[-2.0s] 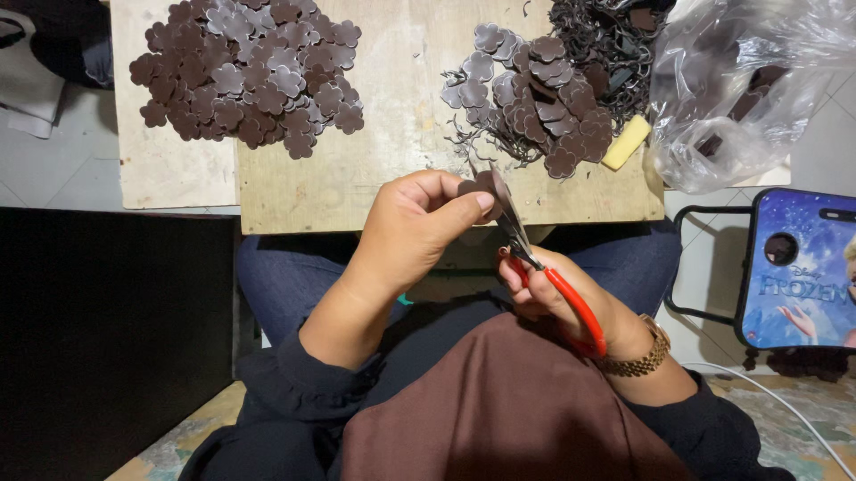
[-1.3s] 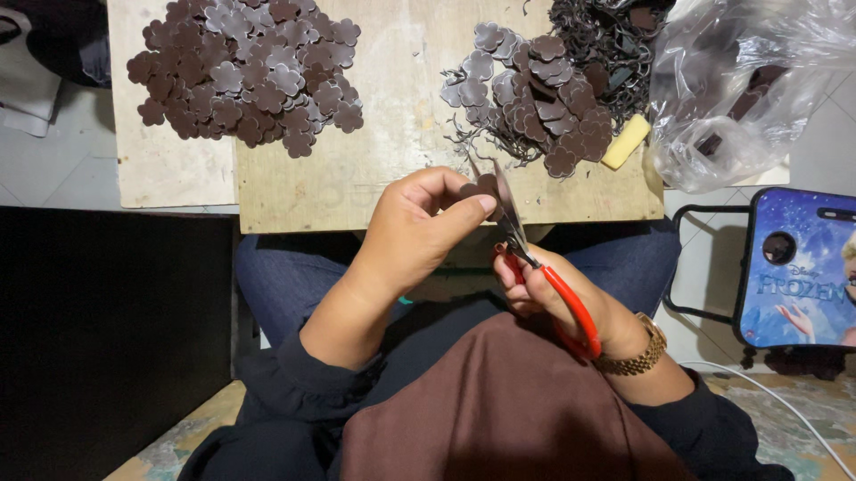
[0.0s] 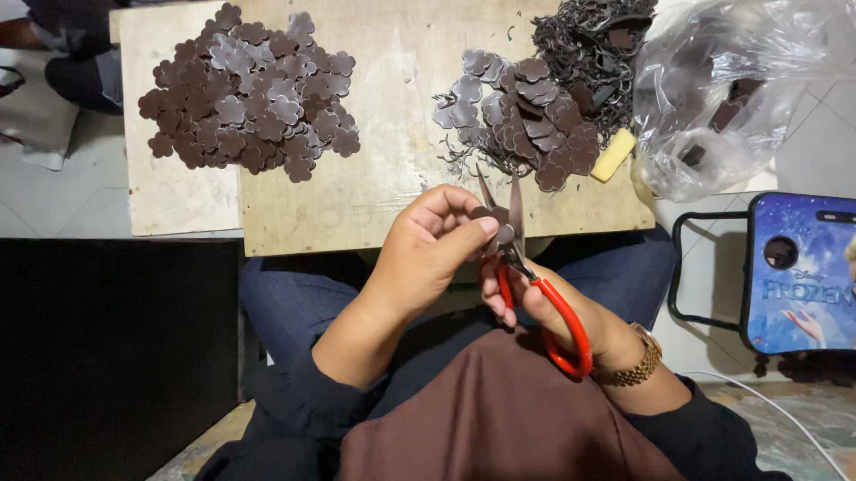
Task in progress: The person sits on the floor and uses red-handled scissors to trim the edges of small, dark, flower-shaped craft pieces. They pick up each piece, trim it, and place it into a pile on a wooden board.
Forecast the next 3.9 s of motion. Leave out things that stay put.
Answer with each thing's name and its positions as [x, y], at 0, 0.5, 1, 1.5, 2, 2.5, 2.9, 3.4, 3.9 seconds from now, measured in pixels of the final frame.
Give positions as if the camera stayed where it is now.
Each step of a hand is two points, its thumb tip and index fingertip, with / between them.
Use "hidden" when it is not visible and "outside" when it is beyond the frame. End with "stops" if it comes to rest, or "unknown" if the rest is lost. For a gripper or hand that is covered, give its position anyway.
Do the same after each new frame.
red-handled scissors: [516, 262] [518, 264] [520, 257] [516, 257] [516, 257] [513, 257] [511, 256] [511, 259] [536, 227]
dark brown flower-shaped piece: [495, 226] [497, 233] [499, 226] [487, 224] [476, 220] [473, 219] [471, 219] [472, 223] [454, 216]
left hand: [484, 224]/[479, 220] [487, 232]/[483, 222] [492, 222]/[484, 216] [479, 221]/[478, 211] [469, 217]/[472, 209] [473, 215]/[474, 218] [470, 214]/[474, 216] [473, 219]/[475, 220] [448, 212]/[454, 202]
right hand: [531, 290]/[485, 293] [535, 291]/[484, 295] [525, 273]/[497, 286] [525, 277]/[508, 297] [521, 275]/[510, 297] [520, 281]/[506, 298] [515, 274]/[503, 298] [521, 284]/[506, 298] [540, 240]/[522, 271]

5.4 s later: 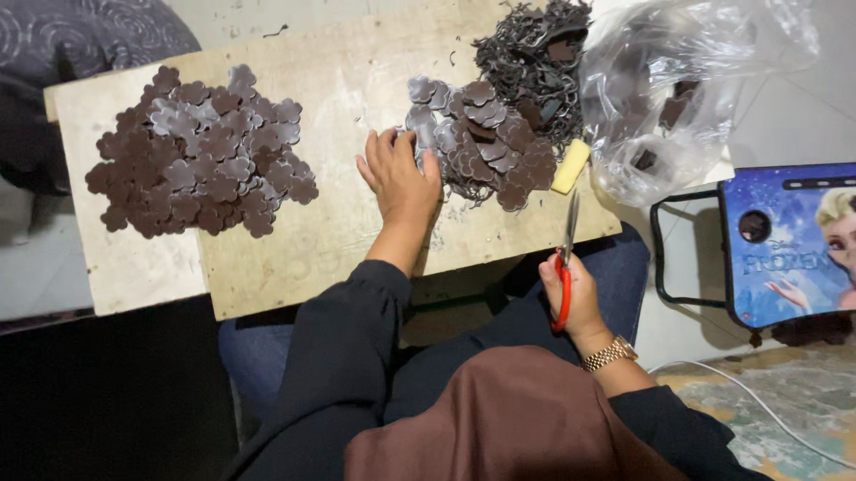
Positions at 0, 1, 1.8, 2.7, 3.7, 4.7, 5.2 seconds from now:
red-handled scissors: [566, 254] [564, 251] [614, 228] [534, 250] [583, 265] [460, 313] [457, 310]
dark brown flower-shaped piece: hidden [423, 183] [485, 254] [421, 284] [455, 302] [415, 258] [417, 251]
left hand: [432, 149]/[408, 127] [415, 184]/[411, 170] [441, 253]/[422, 216] [419, 298]/[419, 257] [436, 306]/[432, 282] [415, 267]/[406, 265] [420, 263]/[409, 262]
right hand: [533, 251]/[540, 260] [539, 239]/[536, 256] [516, 265]/[539, 244] [457, 287]/[477, 268] [498, 288]/[516, 270] [450, 369]/[432, 329] [449, 363]/[432, 325]

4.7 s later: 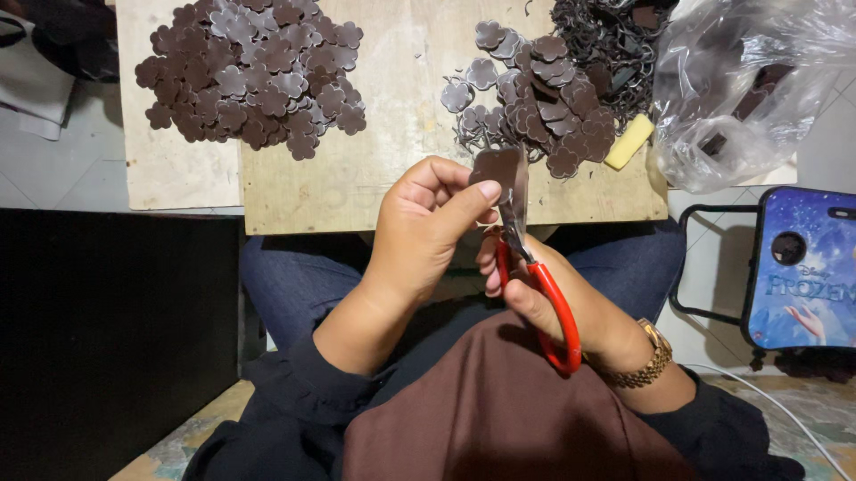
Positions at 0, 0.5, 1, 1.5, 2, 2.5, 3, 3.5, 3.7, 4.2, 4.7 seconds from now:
dark brown flower-shaped piece: [495, 175] [502, 166] [504, 162] [503, 161] [503, 160] [500, 160] [501, 165] [498, 191] [495, 192] [492, 197] [482, 207]
left hand: [486, 190]/[475, 188] [494, 185]/[480, 184] [494, 182]/[479, 185] [492, 183]/[482, 182] [494, 185]/[483, 184] [493, 183]/[480, 180] [494, 190]/[481, 185] [496, 198]/[492, 194] [494, 200]/[492, 199] [489, 208]/[490, 204] [484, 218]/[475, 207]
right hand: [508, 294]/[482, 262] [509, 286]/[484, 257] [520, 267]/[487, 263] [522, 259]/[491, 268] [526, 261]/[497, 263] [522, 255]/[500, 268] [524, 259]/[500, 265] [534, 278]/[490, 267] [539, 285]/[488, 262] [547, 284]/[483, 279] [530, 308]/[492, 278]

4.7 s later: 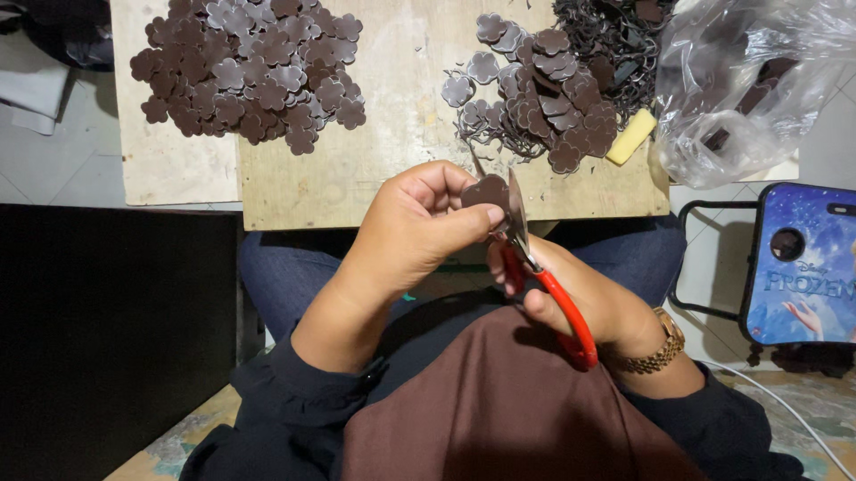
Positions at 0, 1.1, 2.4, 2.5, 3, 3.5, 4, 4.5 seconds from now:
red-handled scissors: [523, 251] [521, 247] [531, 249] [531, 249] [533, 248] [526, 247] [530, 241] [533, 197]
dark brown flower-shaped piece: [487, 202] [496, 201] [507, 210] [507, 212] [512, 208] [502, 209] [499, 208] [474, 181]
left hand: [488, 212]/[479, 201] [489, 205]/[478, 201] [501, 213]/[498, 209] [505, 214]/[503, 212] [507, 210]/[503, 208] [500, 207]/[498, 208] [499, 204]/[497, 192] [466, 184]/[470, 176]
right hand: [536, 304]/[495, 274] [538, 300]/[493, 276] [557, 287]/[490, 281] [559, 284]/[490, 279] [558, 287]/[482, 265] [540, 277]/[488, 274] [548, 261]/[503, 277] [509, 223]/[537, 204]

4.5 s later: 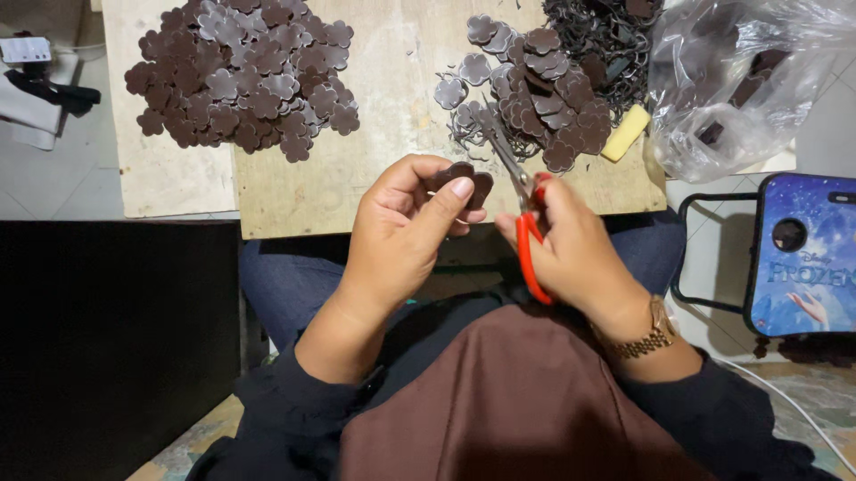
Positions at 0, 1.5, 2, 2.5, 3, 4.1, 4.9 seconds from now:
red-handled scissors: [526, 198] [516, 226] [490, 237] [494, 238] [497, 241] [493, 241] [493, 248]
dark brown flower-shaped piece: [464, 184] [473, 199] [455, 202] [458, 202] [456, 202] [445, 196] [446, 192]
left hand: [456, 188]/[460, 180] [463, 189]/[464, 184] [451, 190]/[446, 187] [453, 194]/[448, 193] [455, 194]/[452, 188] [458, 196]/[442, 182] [453, 199]/[447, 187]
right hand: [503, 225]/[530, 205] [506, 253]/[483, 242] [499, 265]/[459, 252] [500, 263]/[466, 260] [504, 269]/[493, 283] [494, 272]/[485, 283] [500, 288]/[469, 275]

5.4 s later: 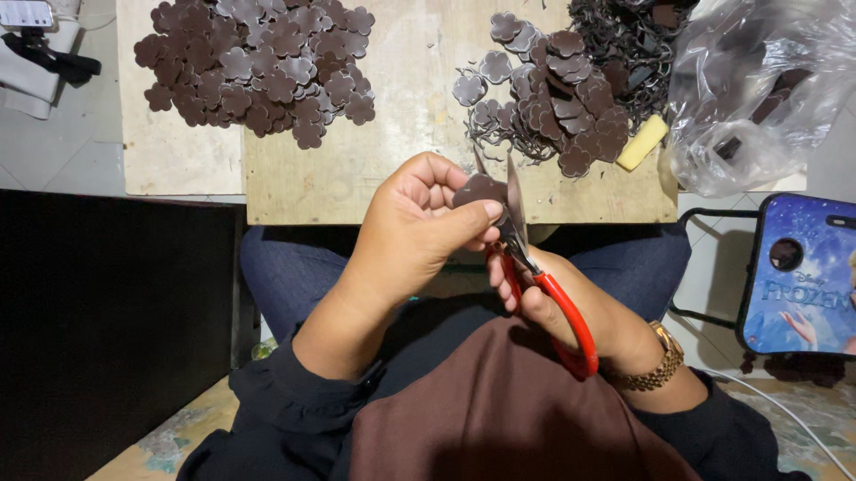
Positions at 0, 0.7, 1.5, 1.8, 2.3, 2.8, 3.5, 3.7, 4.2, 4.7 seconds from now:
dark brown flower-shaped piece: [481, 199] [487, 201] [482, 204] [494, 215] [501, 218] [513, 217] [511, 215] [508, 214] [497, 210] [486, 206]
left hand: [488, 205]/[471, 189] [487, 208]/[472, 193] [484, 207]/[471, 196] [492, 223]/[484, 216] [499, 220]/[492, 216] [510, 219]/[500, 222] [505, 214]/[497, 217] [503, 212]/[497, 215] [496, 204]/[492, 205] [490, 199]/[484, 202]
right hand: [531, 298]/[488, 272] [544, 294]/[498, 281] [537, 294]/[499, 288] [543, 304]/[478, 268] [540, 295]/[489, 287] [545, 284]/[494, 266] [542, 269]/[511, 282] [541, 274]/[512, 286] [542, 276]/[514, 293] [535, 274]/[518, 293]

